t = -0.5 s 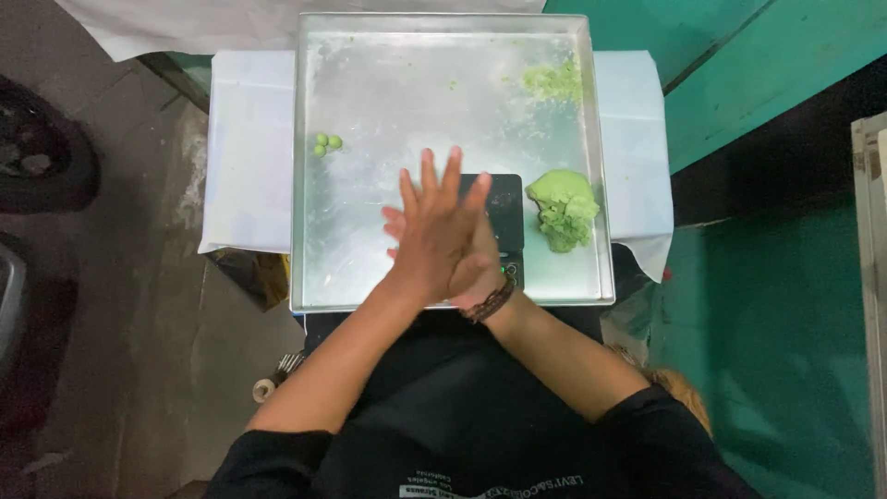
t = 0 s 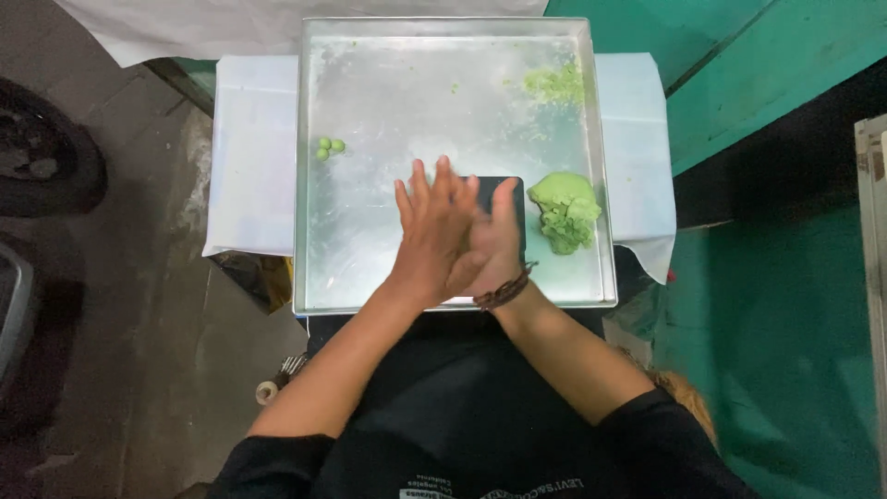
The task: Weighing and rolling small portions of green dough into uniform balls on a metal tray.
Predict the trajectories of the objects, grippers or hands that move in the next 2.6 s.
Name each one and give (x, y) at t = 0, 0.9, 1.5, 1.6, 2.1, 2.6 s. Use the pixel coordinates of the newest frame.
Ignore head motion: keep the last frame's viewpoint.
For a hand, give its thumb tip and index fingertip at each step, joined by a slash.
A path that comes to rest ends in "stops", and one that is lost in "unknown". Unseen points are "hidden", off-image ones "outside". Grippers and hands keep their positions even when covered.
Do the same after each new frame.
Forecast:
left hand: (492, 259)/(476, 177) (504, 286)/(500, 200) (488, 258)/(474, 178) (492, 275)/(480, 186) (504, 275)/(500, 189) (490, 256)/(478, 176)

